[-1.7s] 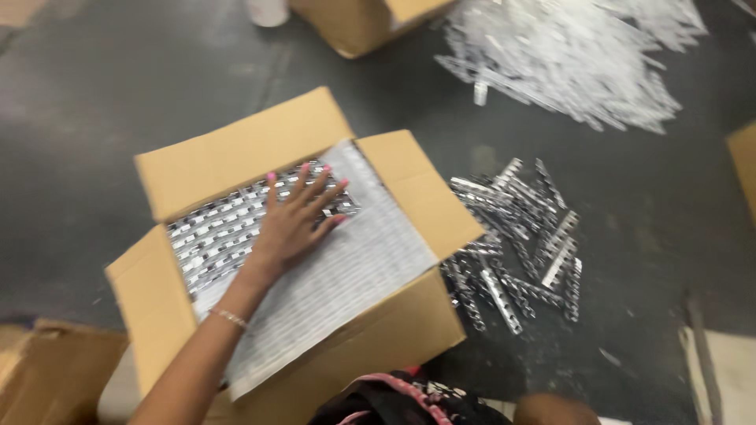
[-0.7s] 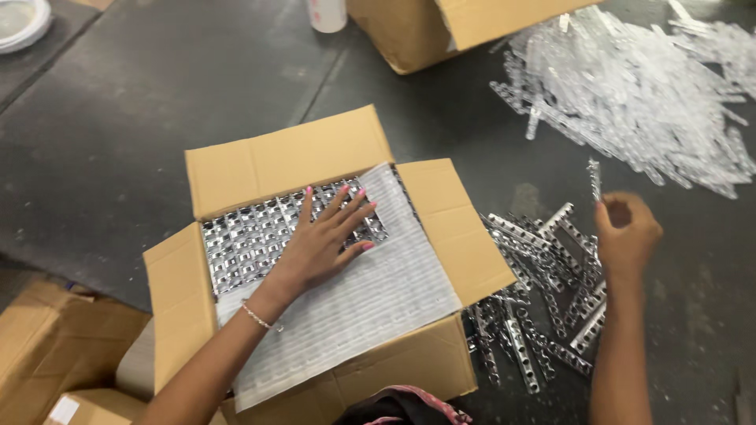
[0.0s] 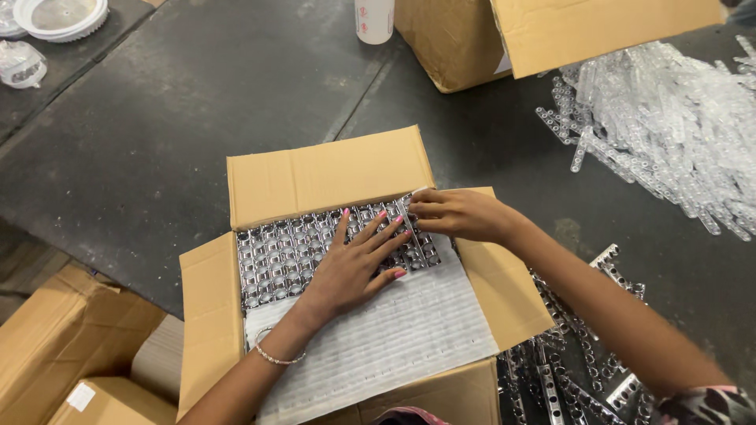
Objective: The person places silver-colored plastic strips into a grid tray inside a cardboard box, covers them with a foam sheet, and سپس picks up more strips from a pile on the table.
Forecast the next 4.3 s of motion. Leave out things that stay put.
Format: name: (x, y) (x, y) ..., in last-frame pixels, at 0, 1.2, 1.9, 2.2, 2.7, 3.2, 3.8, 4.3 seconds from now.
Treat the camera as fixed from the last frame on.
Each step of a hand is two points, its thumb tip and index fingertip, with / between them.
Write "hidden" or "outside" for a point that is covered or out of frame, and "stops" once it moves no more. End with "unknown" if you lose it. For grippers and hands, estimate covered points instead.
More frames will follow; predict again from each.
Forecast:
silver plastic strip: (598, 262) (595, 249) (429, 214) (433, 214) (427, 205) (429, 213) (435, 216) (435, 216)
left hand: (403, 274)/(407, 231) (413, 259)/(421, 218) (416, 262)/(420, 222) (417, 261)/(420, 221) (394, 255)/(421, 223) (422, 272)/(420, 218) (422, 269)/(420, 219) (414, 260)/(409, 212)
right hand: (431, 228)/(420, 223) (591, 239)/(609, 249) (429, 202)/(432, 208) (430, 205)/(442, 212) (433, 219)/(435, 204) (428, 220)/(424, 211) (430, 256)/(438, 223) (425, 264)/(435, 230)

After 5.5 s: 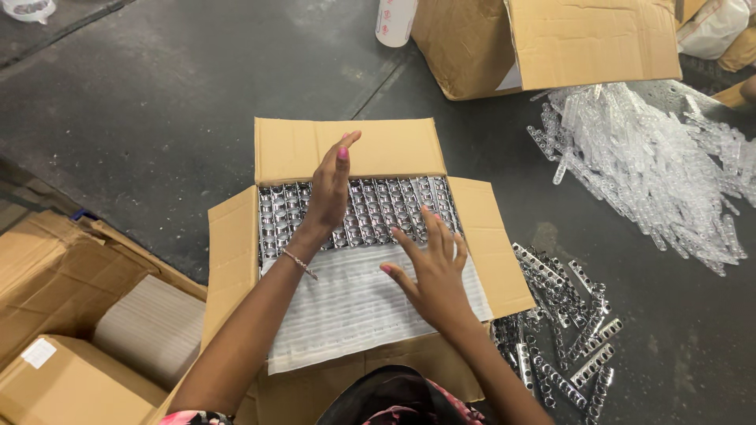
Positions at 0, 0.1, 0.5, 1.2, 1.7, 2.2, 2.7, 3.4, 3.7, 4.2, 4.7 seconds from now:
silver plastic strip: hidden hidden hidden hidden hidden hidden hidden hidden hidden (547, 246) (533, 258)
white foam sheet: (366, 302) (366, 302) (366, 302) (366, 302) (366, 302) (366, 302) (366, 302) (366, 302) (375, 288) (378, 297) (378, 297)
left hand: (342, 148)/(357, 134) (340, 148)/(355, 133) (336, 148)/(350, 132) (327, 145)/(344, 131) (306, 140)/(330, 128) (292, 139)/(324, 127) (198, 141)/(256, 111) (214, 131)/(241, 115) (379, 242)/(378, 195) (432, 246)/(453, 210) (439, 245)/(454, 212)
right hand: (383, 269)/(395, 233) (379, 270)/(393, 236) (364, 277)/(379, 242) (341, 284)/(354, 242) (320, 287)/(330, 243) (302, 294)/(307, 249) (285, 301)/(283, 259) (301, 282)/(283, 240) (344, 332)/(339, 286) (331, 362)/(322, 314) (531, 264)/(538, 259)

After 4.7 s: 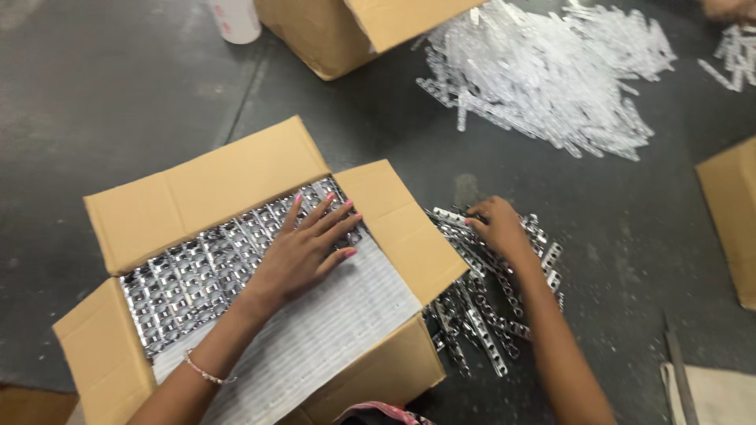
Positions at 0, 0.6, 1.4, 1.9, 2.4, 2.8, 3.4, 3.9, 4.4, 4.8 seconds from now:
silver plastic strip: (461, 220) (481, 212) (341, 214) (343, 213) (344, 211) (341, 219) (341, 219) hidden hidden hidden
silver plastic strip: hidden hidden hidden hidden hidden hidden (482, 202) (337, 212) stops
left hand: (353, 253)/(357, 212) (352, 243)/(353, 206) (322, 219)/(329, 215) (317, 215)/(331, 218) (332, 221)/(337, 204) (332, 230)/(339, 204) (334, 225)/(340, 205) (328, 242)/(333, 221) (319, 239)/(325, 223) (318, 243)/(321, 217)
right hand: (466, 222)/(471, 213) (490, 219)/(496, 218) (352, 221)/(364, 222) (353, 216)/(363, 217) (351, 216)/(361, 216) (446, 190)/(450, 187) (472, 182)/(478, 182) (349, 214)/(359, 213) (347, 207)/(361, 209) (346, 208)/(358, 210)

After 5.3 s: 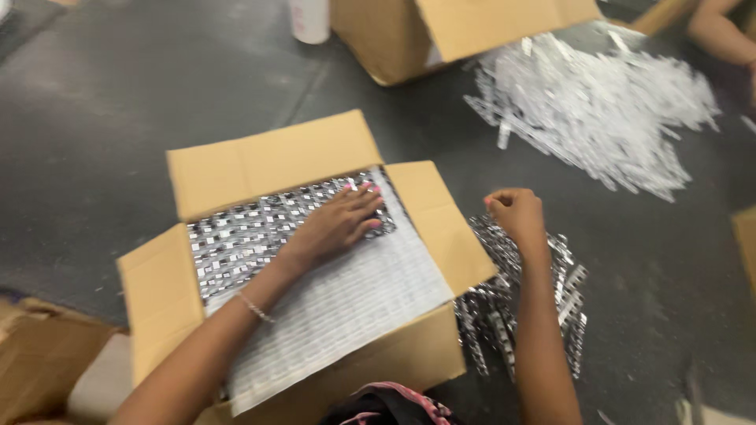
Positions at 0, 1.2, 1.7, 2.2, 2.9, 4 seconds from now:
silver plastic strip: (496, 222) (386, 194) (389, 197) (392, 198) (390, 197) (399, 196)
white foam sheet: (333, 311) (333, 311) (326, 296) (336, 309) stops
left hand: (376, 224)/(379, 198) (367, 228)/(373, 194) (395, 281)/(401, 243) (378, 228)/(382, 195) (372, 209)/(383, 185) (386, 219)/(399, 189)
right hand: (488, 199)/(489, 198) (410, 210)/(397, 201) (405, 219)/(399, 210) (398, 220)/(401, 210) (394, 216)/(392, 203) (566, 253)/(578, 255)

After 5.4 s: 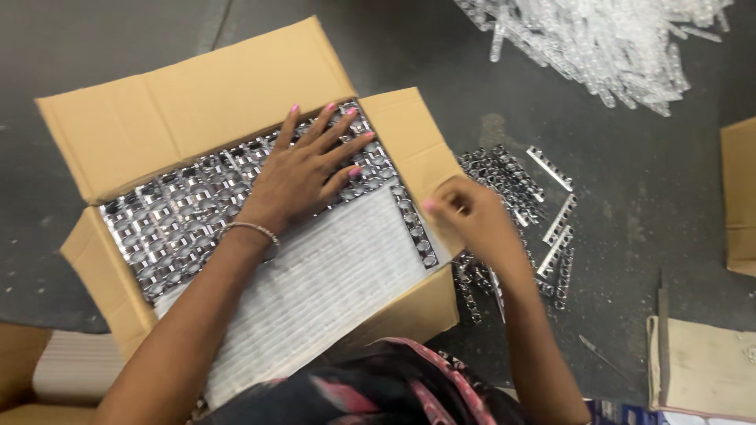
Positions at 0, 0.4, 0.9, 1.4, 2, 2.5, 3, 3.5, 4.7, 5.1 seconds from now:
silver plastic strip: hidden (496, 251) (550, 207) (398, 240) (396, 227) (394, 237) stops
silver plastic strip: (549, 169) (549, 169) (549, 169) (549, 169) (549, 169) (550, 162) (569, 137) (383, 255) (375, 249) (375, 249)
silver plastic strip: hidden hidden hidden hidden hidden hidden hidden hidden (458, 261) (459, 277)
left hand: (359, 173)/(371, 133) (356, 171)/(370, 134) (358, 175)/(370, 135) (373, 197)/(374, 140) (383, 223)/(375, 144) (386, 227)/(376, 141) (371, 221)/(362, 144) (364, 231)/(354, 149) (379, 254)/(365, 171) (380, 254)/(373, 176)
right hand: (430, 206)/(435, 208) (486, 234)/(495, 247) (559, 195)/(554, 201) (391, 223)/(407, 230) (382, 254)/(396, 228) (555, 166)/(570, 155) (564, 149)/(575, 138) (405, 258)/(392, 253) (456, 259)/(465, 256) (454, 274)/(468, 269)

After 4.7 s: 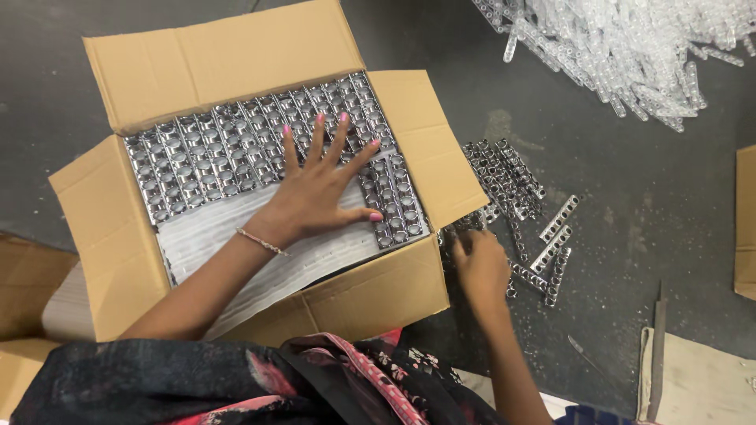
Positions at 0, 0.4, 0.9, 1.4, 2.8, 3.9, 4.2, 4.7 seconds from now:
silver plastic strip: (458, 244) (458, 261) (489, 219) (361, 219) stops
silver plastic strip: hidden hidden hidden hidden (493, 241) (511, 239) (506, 238) (547, 232)
left hand: (382, 220)/(377, 144) (383, 220)/(383, 147) (371, 216)/(370, 144) (352, 258)/(336, 182) (306, 193)/(248, 139) (309, 176)/(259, 119) (314, 203)/(268, 133) (273, 295)/(253, 228)
right hand: (456, 241)/(465, 240) (453, 257)/(467, 254) (502, 220)/(501, 213) (382, 230)/(367, 218) (494, 248)/(499, 247) (518, 250)/(520, 246) (505, 244)/(510, 239) (557, 254)/(552, 251)

